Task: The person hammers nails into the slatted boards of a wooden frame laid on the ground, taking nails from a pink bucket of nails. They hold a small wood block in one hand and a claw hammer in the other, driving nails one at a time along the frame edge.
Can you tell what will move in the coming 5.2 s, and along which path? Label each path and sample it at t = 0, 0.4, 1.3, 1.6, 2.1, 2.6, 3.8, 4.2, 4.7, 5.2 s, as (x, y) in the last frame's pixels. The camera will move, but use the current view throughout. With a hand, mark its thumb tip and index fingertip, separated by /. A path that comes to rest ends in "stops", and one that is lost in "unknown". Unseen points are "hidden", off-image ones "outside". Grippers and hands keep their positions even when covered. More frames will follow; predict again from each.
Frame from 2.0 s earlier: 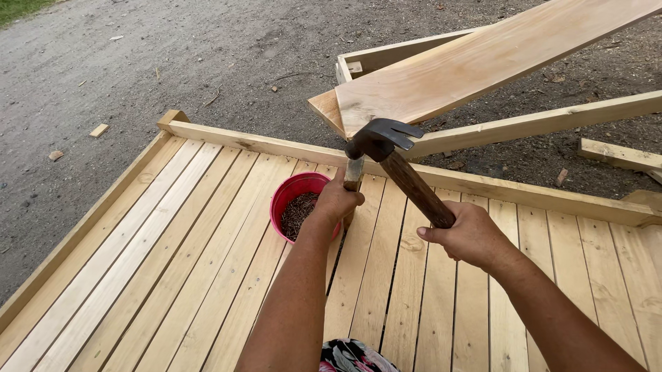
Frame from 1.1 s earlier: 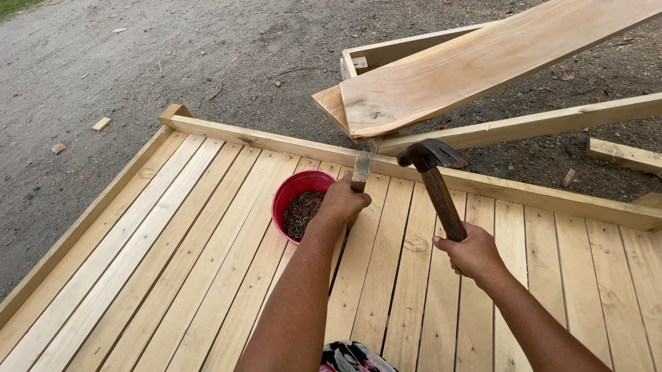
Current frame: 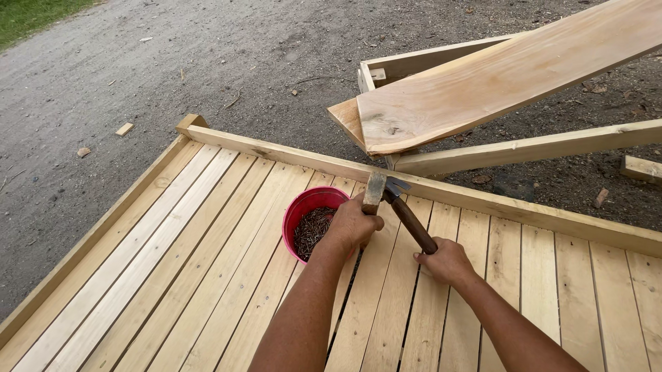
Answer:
claw hammer with wooden handle: (405, 213) (419, 212) (431, 191) (422, 202) (440, 244) (443, 260) (444, 263) stops
small tapered wood block: (372, 200) (374, 199) (375, 198) (376, 198) (376, 195) (360, 216) (372, 189) (368, 196) (353, 206) (376, 209)
left hand: (380, 224)/(375, 201) (382, 224)/(377, 198) (383, 220)/(378, 197) (382, 222)/(376, 198) (380, 219)/(374, 179) (376, 233)/(361, 198) (384, 206)/(374, 171) (389, 201)/(375, 182) (371, 199)/(362, 184) (384, 198)/(380, 184)
right hand: (415, 254)/(425, 254) (425, 255)/(437, 255) (432, 237)/(443, 240) (430, 248)/(440, 245) (444, 291)/(451, 294) (452, 307)/(456, 304) (451, 315)/(457, 312) (451, 316)/(457, 314) (449, 320)/(456, 321) (450, 320)/(457, 321)

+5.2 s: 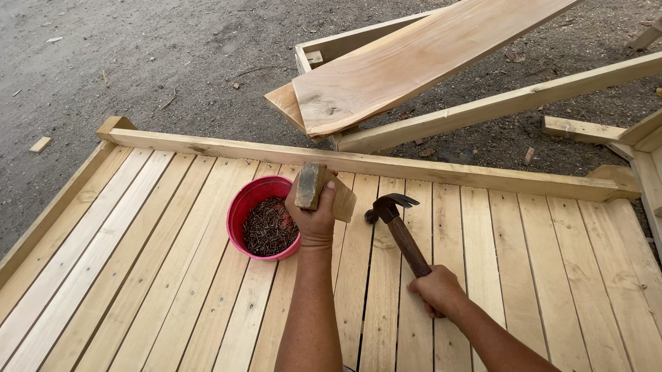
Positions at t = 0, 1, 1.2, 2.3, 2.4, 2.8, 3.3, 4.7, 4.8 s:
claw hammer with wooden handle: (403, 239) (402, 238) (403, 238) (412, 158) (402, 167) (393, 161) (399, 182) (410, 259) (409, 259)
small tapered wood block: (325, 191) (321, 191) (331, 174) (330, 174) (329, 173) (337, 172) (331, 173) (378, 200) (367, 191)
left hand: (331, 180)/(325, 166) (331, 181)/(326, 173) (346, 172)/(338, 165) (341, 180)/(327, 158) (341, 180)/(327, 156) (350, 183)/(335, 160) (349, 182)/(330, 153) (383, 217)/(375, 175) (376, 211)/(367, 174)
right hand: (411, 288)/(418, 288) (410, 290)/(417, 289) (409, 289)/(417, 288) (410, 224)/(428, 229) (402, 231)/(414, 228) (402, 230)/(417, 228) (403, 243)/(417, 243) (399, 292)/(412, 296) (399, 294)/(412, 298)

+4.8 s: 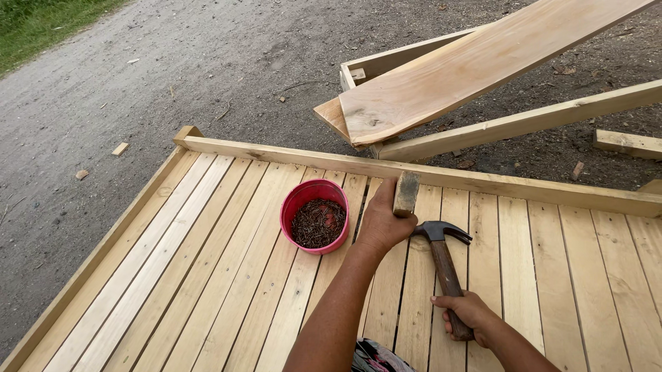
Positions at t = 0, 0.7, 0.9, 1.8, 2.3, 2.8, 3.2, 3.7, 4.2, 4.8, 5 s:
claw hammer with wooden handle: (444, 267) (442, 268) (443, 267) (438, 264) (412, 264) (415, 266) (412, 273) (408, 273) (412, 267) (418, 262) (419, 263)
small tapered wood block: (405, 195) (413, 214) (425, 203) (424, 201) (424, 201) (424, 201) (427, 204) (426, 207) (377, 194) (317, 204) (321, 206)
pink bucket of nails: (316, 216) (316, 216) (316, 216) (295, 225) (287, 233) (247, 250) stops
left hand: (413, 215)/(405, 181) (390, 203)/(391, 207) (416, 208)/(412, 208) (324, 228)/(317, 234) (318, 247)/(317, 248) (321, 228)/(303, 190) (386, 214)/(395, 190) (385, 226)/(369, 199) (351, 212)/(348, 201) (301, 220)/(295, 214) (312, 213)/(305, 206)
right hand: (432, 300)/(446, 305) (431, 300)/(444, 307) (431, 298)/(443, 307) (427, 299)/(435, 302) (411, 300)/(420, 302) (411, 300)/(423, 303) (409, 306)/(423, 311) (405, 308)/(419, 314) (410, 300)/(424, 306) (416, 289)/(430, 299) (417, 286)/(426, 299)

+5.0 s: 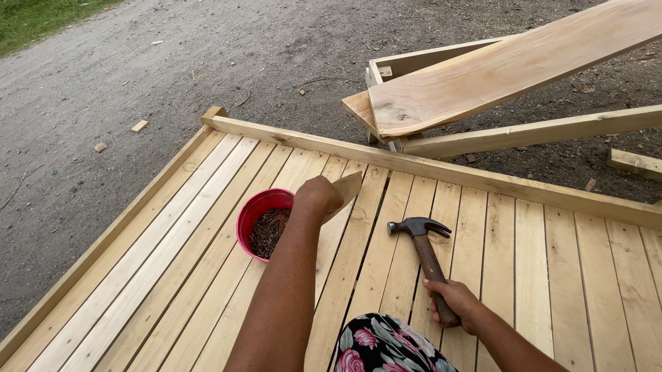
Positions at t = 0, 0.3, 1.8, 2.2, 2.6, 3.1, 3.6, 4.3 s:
claw hammer with wooden handle: (428, 259) (431, 260) (388, 158) (391, 156) (384, 161) (391, 178) stops
small tapered wood block: (342, 192) (347, 170) (352, 160) (352, 162) (354, 167) (354, 177) stops
left hand: (330, 201)/(323, 193) (343, 168)/(331, 152) (358, 172)/(350, 168) (361, 182)/(352, 176) (364, 184)/(355, 178) (365, 189)/(358, 181) (363, 190)/(357, 184) (362, 194)/(358, 188)
right hand: (425, 281)/(432, 295) (429, 283)/(438, 298) (392, 205)/(402, 186) (402, 204)/(412, 188) (399, 207)/(407, 192) (412, 223)/(419, 220) (415, 216)/(421, 211) (417, 220)/(421, 212)

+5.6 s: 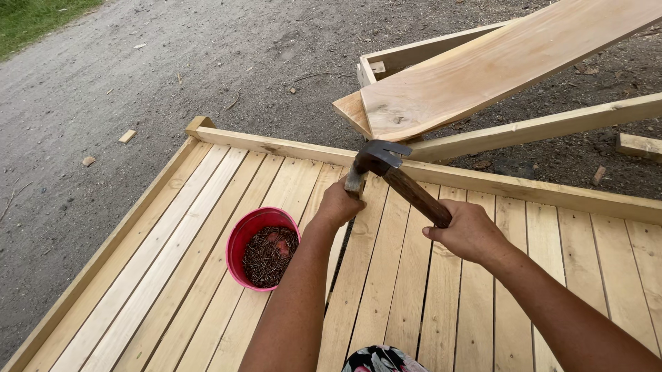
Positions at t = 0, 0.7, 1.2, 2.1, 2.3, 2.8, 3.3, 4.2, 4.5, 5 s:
claw hammer with wooden handle: (402, 184) (428, 186) (418, 184) (429, 180) (423, 217) (417, 195) (409, 194) (421, 218) (433, 187) (417, 179)
small tapered wood block: (355, 187) (359, 189) (362, 183) (366, 183) (367, 182) (369, 184) (367, 180) stops
left hand: (363, 204)/(355, 179) (363, 203)/(360, 201) (367, 201)/(363, 199) (372, 199)/(372, 198) (373, 197)/(372, 196) (377, 197)/(379, 193) (374, 196)/(375, 195) (373, 194)/(371, 192) stops
right hand: (423, 233)/(429, 221) (419, 229)/(431, 229) (411, 222)/(422, 218) (414, 218)/(427, 223) (425, 254)/(439, 252) (423, 218)/(435, 225) (413, 218)/(426, 226) (419, 243)/(431, 252) (426, 220)/(434, 227) (421, 211)/(430, 221)

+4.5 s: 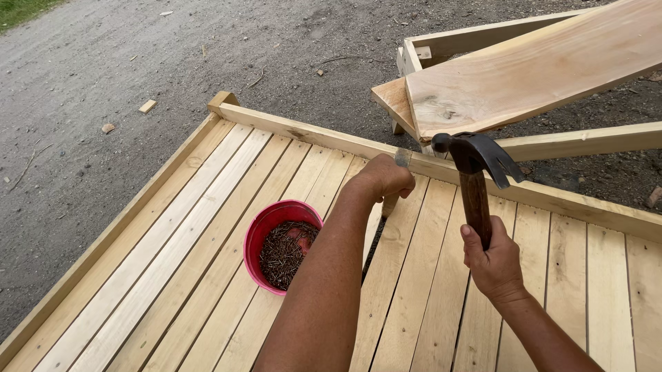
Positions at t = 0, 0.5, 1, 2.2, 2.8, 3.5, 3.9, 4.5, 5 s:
claw hammer with wooden handle: (474, 193) (455, 182) (444, 191) (437, 201) (435, 224) (434, 227) stops
small tapered wood block: (397, 179) (397, 175) (399, 176) (396, 178) (385, 221) (389, 219) (354, 206) (341, 213) (331, 204)
left hand: (404, 193)/(403, 190) (404, 189)/(402, 188) (406, 190)/(406, 189) (403, 198)/(391, 151) (413, 200)/(387, 188) (404, 225)/(388, 213) (366, 209)/(362, 202) (343, 217)/(339, 221) (330, 192)/(318, 202)
right hand: (463, 229)/(469, 237) (456, 218)/(463, 229) (445, 217)/(455, 234) (439, 225)/(451, 238) (431, 251)/(442, 264) (432, 253)/(444, 267) (431, 251)/(444, 266) (434, 256)/(448, 269) (432, 256)/(444, 270)

